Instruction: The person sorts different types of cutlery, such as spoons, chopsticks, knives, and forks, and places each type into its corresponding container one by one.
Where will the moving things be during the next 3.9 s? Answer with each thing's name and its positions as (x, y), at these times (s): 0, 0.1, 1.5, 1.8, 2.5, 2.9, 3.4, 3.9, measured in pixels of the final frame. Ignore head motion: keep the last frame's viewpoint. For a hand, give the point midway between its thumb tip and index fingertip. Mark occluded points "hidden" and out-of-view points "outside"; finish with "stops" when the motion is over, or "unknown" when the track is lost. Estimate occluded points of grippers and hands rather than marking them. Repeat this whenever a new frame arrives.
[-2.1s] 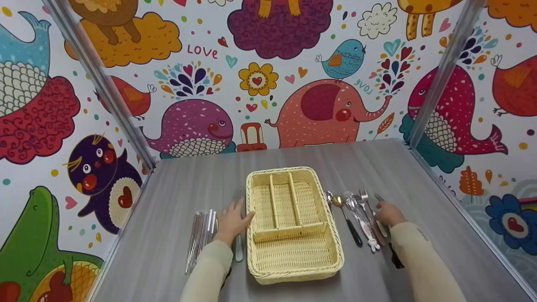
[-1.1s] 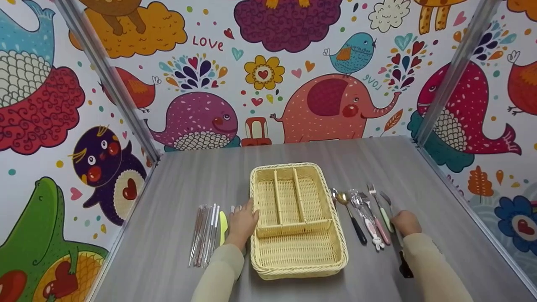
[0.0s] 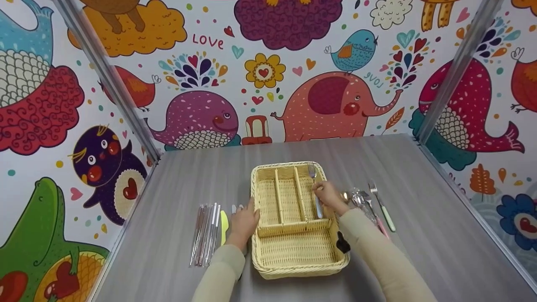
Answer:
fork with light blue handle: (315, 192) (314, 190) (307, 201) stops
fork with light green handle: (382, 207) (382, 207) (382, 207) (382, 207) (382, 204) (382, 201) (352, 178) (310, 194)

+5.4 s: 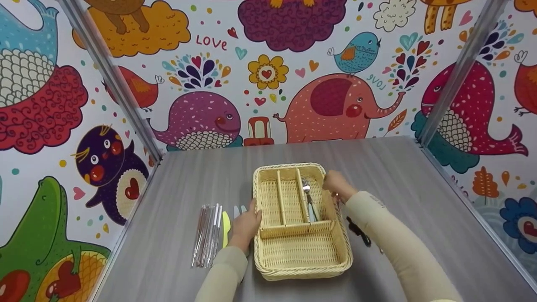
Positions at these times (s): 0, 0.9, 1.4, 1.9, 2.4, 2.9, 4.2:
fork with pink handle: hidden hidden hidden (381, 207) (346, 184) (318, 188) hidden

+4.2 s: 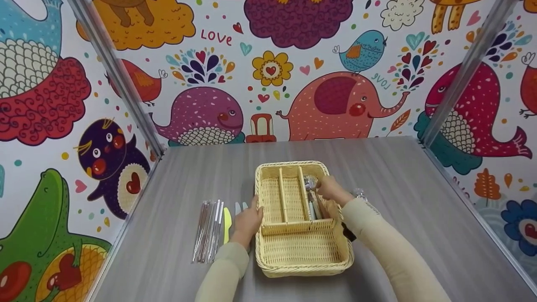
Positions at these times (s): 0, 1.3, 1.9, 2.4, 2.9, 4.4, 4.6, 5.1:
wrapped pair of copper-brown chopsticks: (200, 232) (200, 232) (201, 230) (201, 229) (205, 214) (302, 259) stops
left hand: (260, 205) (225, 216) (199, 243) (199, 246) (205, 225) (290, 262) (288, 263) (257, 213)

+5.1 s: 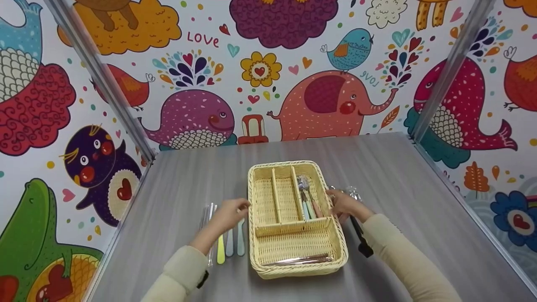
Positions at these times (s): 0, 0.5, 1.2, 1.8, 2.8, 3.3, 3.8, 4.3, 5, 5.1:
wrapped pair of brown and silver chopsticks: (203, 223) (203, 223) (199, 236) (199, 235) (245, 199) (286, 228) (292, 246) (293, 250) stops
left hand: (250, 215) (197, 245) (198, 254) (198, 251) (239, 216) (270, 240) (278, 255) (276, 257) (281, 257) (281, 256)

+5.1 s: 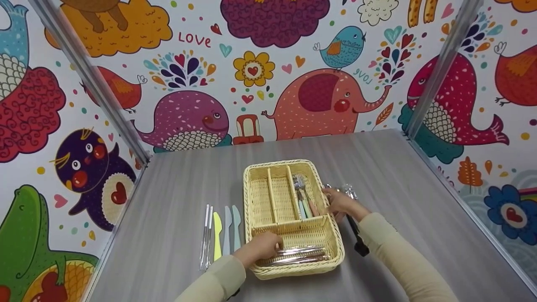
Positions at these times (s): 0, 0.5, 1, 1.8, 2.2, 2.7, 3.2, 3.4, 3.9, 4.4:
wrapped pair of white-tipped metal chopsticks: (206, 236) (206, 236) (206, 236) (205, 236) (202, 225) (238, 202) (284, 230) (286, 242) stops
left hand: (278, 256) (242, 205) (196, 238) (203, 252) (202, 242) (233, 221) (267, 239) (270, 244) stops

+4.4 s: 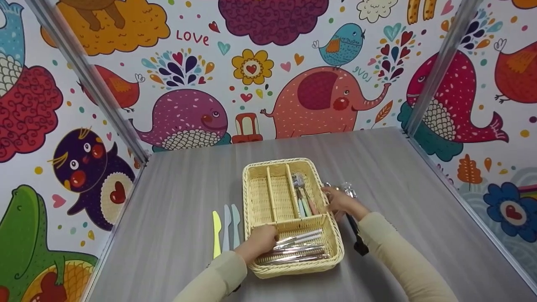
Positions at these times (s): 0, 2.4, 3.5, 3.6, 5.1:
wrapped spoon with white bunny handle: (348, 189) (361, 210) (285, 192) (282, 189) (279, 198)
left hand: (271, 245) (248, 210) stops
right hand: (323, 203) (363, 218) (286, 198) (282, 198) (349, 196)

